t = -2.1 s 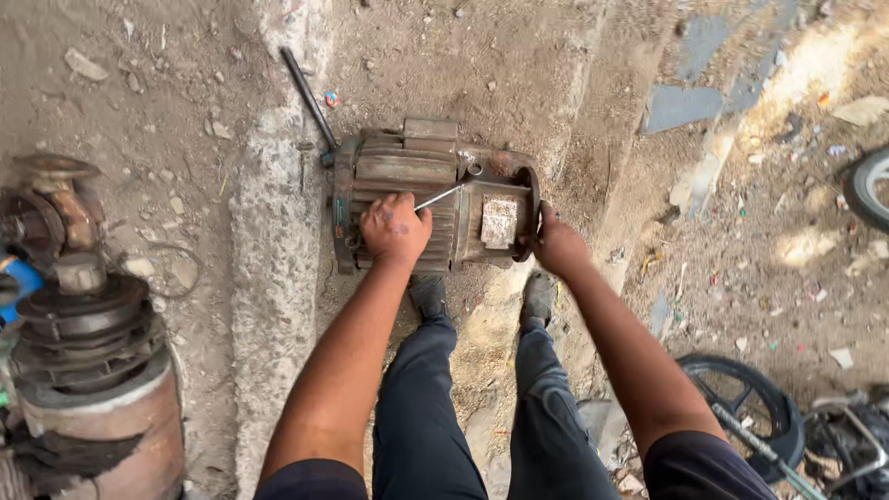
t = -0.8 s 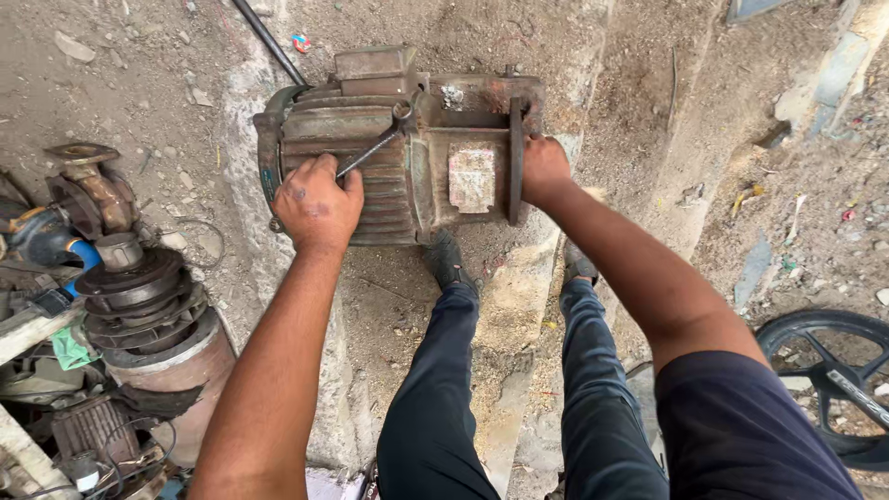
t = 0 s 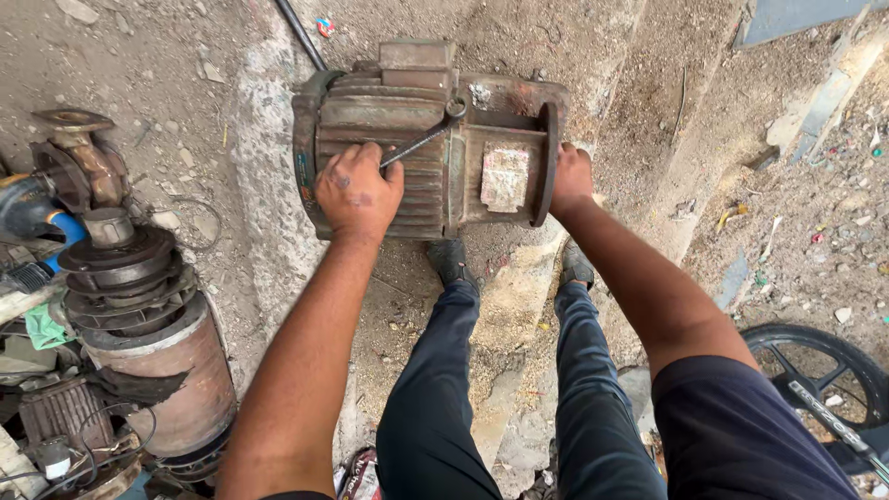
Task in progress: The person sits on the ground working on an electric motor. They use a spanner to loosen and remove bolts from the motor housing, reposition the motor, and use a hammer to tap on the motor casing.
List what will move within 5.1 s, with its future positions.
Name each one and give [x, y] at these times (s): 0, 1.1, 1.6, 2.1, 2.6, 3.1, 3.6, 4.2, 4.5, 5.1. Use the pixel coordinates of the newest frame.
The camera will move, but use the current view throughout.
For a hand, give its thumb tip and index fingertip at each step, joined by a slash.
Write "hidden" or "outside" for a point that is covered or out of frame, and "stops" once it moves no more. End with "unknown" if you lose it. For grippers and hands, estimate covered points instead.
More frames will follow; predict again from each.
steel ring spanner: [397, 156] [407, 151] [266, 218] [370, 130] [362, 108] [362, 94] [344, 86] [313, 70] outside outside
metal-handled hammer with blue label: [303, 37] [303, 37] [303, 37] [303, 37] [303, 37] [303, 37] [303, 37] [303, 37] [303, 37] outside
left hand: [395, 163]/[376, 159] [393, 169]/[375, 169] [232, 238]/[258, 248] [333, 155]/[345, 169] [340, 110]/[349, 125] [339, 102]/[350, 119] [323, 93]/[334, 106] [289, 61]/[301, 76] outside outside
right hand: [536, 171]/[546, 152] [534, 186]/[544, 151] [293, 165]/[296, 115] [354, 139]/[337, 81] [364, 107]/[341, 37] [363, 97]/[338, 28] [366, 86]/[340, 14] [345, 70]/outside outside outside

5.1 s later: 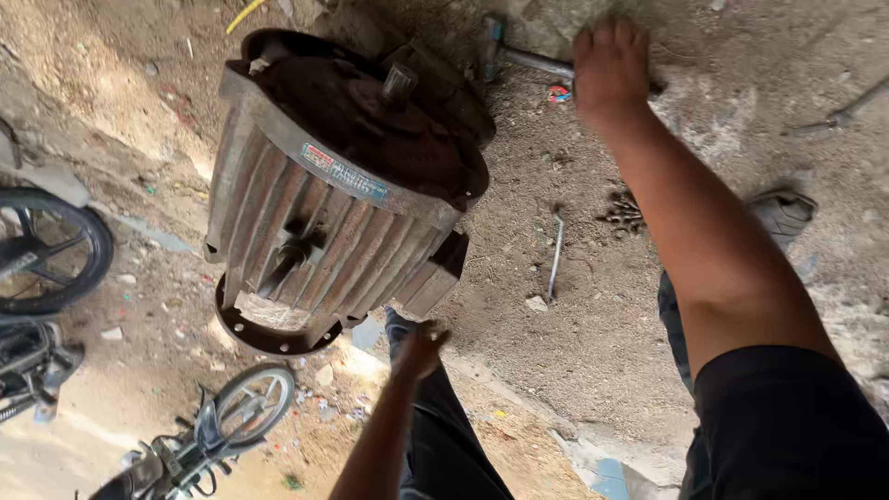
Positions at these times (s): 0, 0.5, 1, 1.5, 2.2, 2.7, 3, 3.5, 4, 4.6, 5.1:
metal-handled hammer with blue label: [553, 67] [535, 96] [523, 148] [504, 161] [561, 119] [555, 124] [537, 128] [689, 76] [532, 134] [523, 139] [677, 97]
left hand: [457, 323]/[444, 310] [305, 323]/[275, 284] unknown
right hand: [583, 59]/[583, 21] [553, 129]/[559, 121] [531, 166]/[526, 204] [536, 148]/[532, 190] [546, 141]/[531, 178] [560, 152]/[546, 188] [549, 152]/[536, 187] [685, 84]/[646, 119] [542, 147]/[530, 187] [538, 151]/[525, 191] [671, 132]/[640, 159]

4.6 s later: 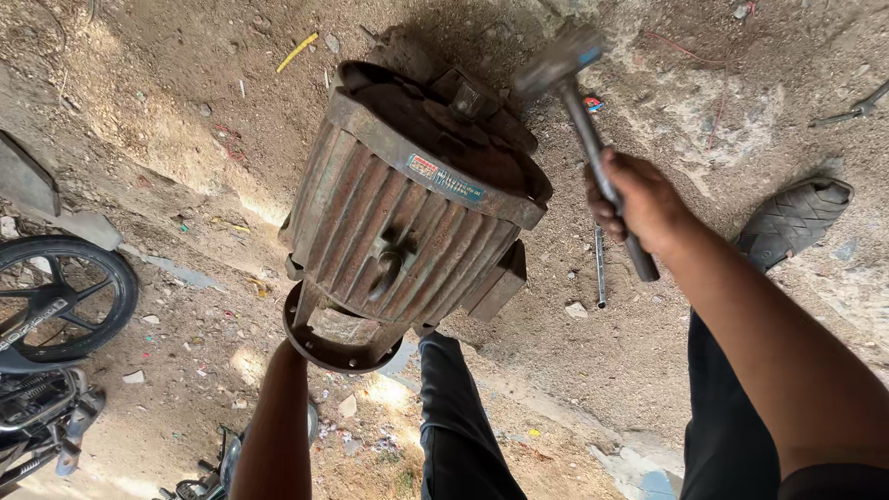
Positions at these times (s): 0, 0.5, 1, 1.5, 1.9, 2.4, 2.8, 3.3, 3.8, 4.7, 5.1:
metal-handled hammer with blue label: [589, 142] [743, 89] [529, 80] [530, 84] [564, 38] [576, 54] [533, 85] [538, 76] [688, 56] [605, 68] [731, 60]
right hand: [617, 149]/[600, 189] [743, 121]/[711, 150] [542, 109]/[550, 139] [542, 90]/[553, 125] [560, 40]/[570, 68] [590, 62]/[593, 103] [548, 91]/[561, 124] [541, 80]/[555, 123] [694, 73]/[674, 109] [634, 37]/[611, 79] [741, 92]/[703, 130]

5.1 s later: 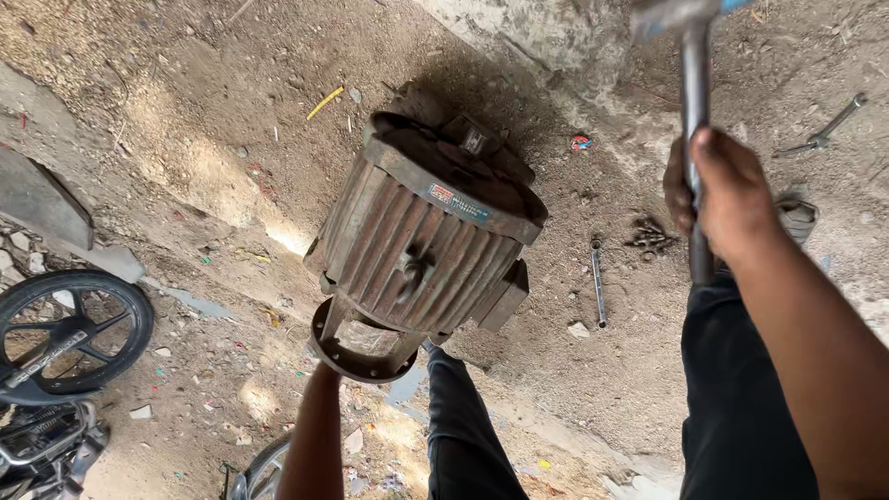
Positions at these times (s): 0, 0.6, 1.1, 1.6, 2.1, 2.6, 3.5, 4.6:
metal-handled hammer with blue label: [696, 114] [623, 198] [613, 209] [554, 182] [606, 127] [692, 125] [602, 280] [605, 285]
right hand: [706, 139]/[679, 170] [630, 222]/[626, 242] [621, 231]/[622, 249] [562, 187]/[565, 216] [615, 130]/[611, 155] [683, 140]/[673, 164] [596, 291]/[599, 309] [591, 299]/[605, 312]

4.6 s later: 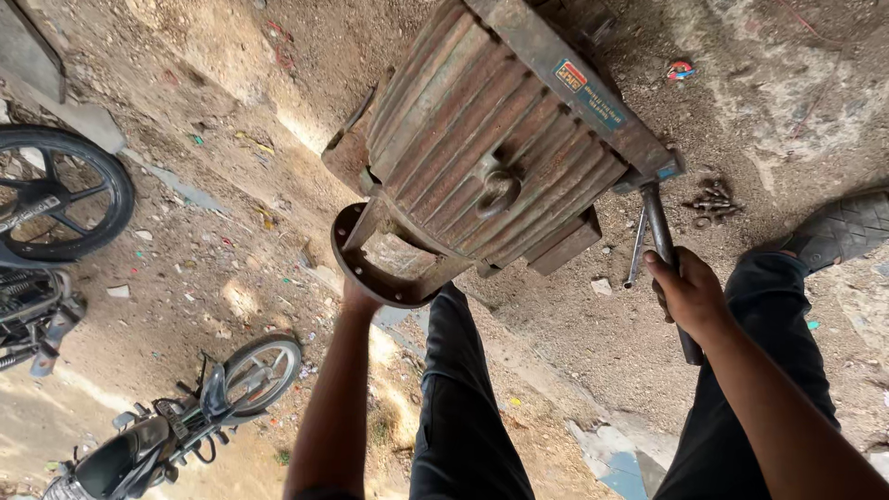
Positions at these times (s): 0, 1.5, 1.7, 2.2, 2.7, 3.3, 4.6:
metal-handled hammer with blue label: [665, 247] [667, 236] [664, 237] [671, 237] [686, 209] [683, 218] [695, 128]
left hand: [401, 269]/[372, 233] [388, 228]/[362, 201] [404, 249]/[356, 220] [389, 229]/[359, 200] [394, 246]/[365, 221] [399, 246]/[364, 222] [408, 227]/[381, 224]
right hand: [646, 260]/[656, 276] [645, 261]/[663, 272] [639, 260]/[660, 272] [648, 264]/[667, 274] [665, 239]/[671, 244] [660, 246]/[674, 255] [705, 160]/[683, 184]

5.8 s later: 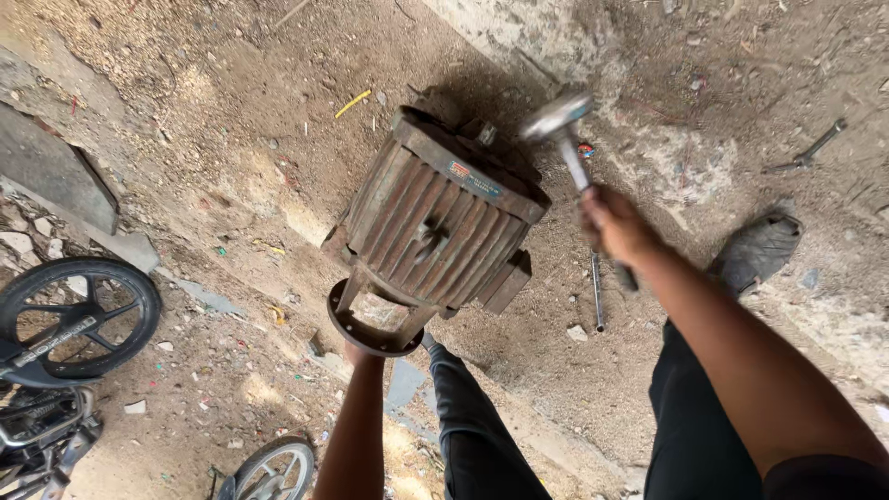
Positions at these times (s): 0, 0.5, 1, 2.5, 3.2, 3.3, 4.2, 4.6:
metal-handled hammer with blue label: [581, 178] [627, 185] [623, 226] [609, 297] [609, 299] [609, 301] [614, 291] [637, 222]
left hand: [395, 306]/[364, 308] [378, 295]/[375, 286] [369, 300]/[379, 300] [379, 310]/[367, 291] [377, 295]/[376, 294] [402, 314]/[362, 300] [392, 313]/[368, 299] [368, 291]/[377, 292]
right hand: [590, 185]/[591, 207] [633, 197]/[622, 218] [625, 242]/[619, 253] [607, 311]/[612, 322] [605, 311]/[618, 322] [604, 314]/[616, 323] [609, 317]/[628, 320] [657, 255]/[644, 264]

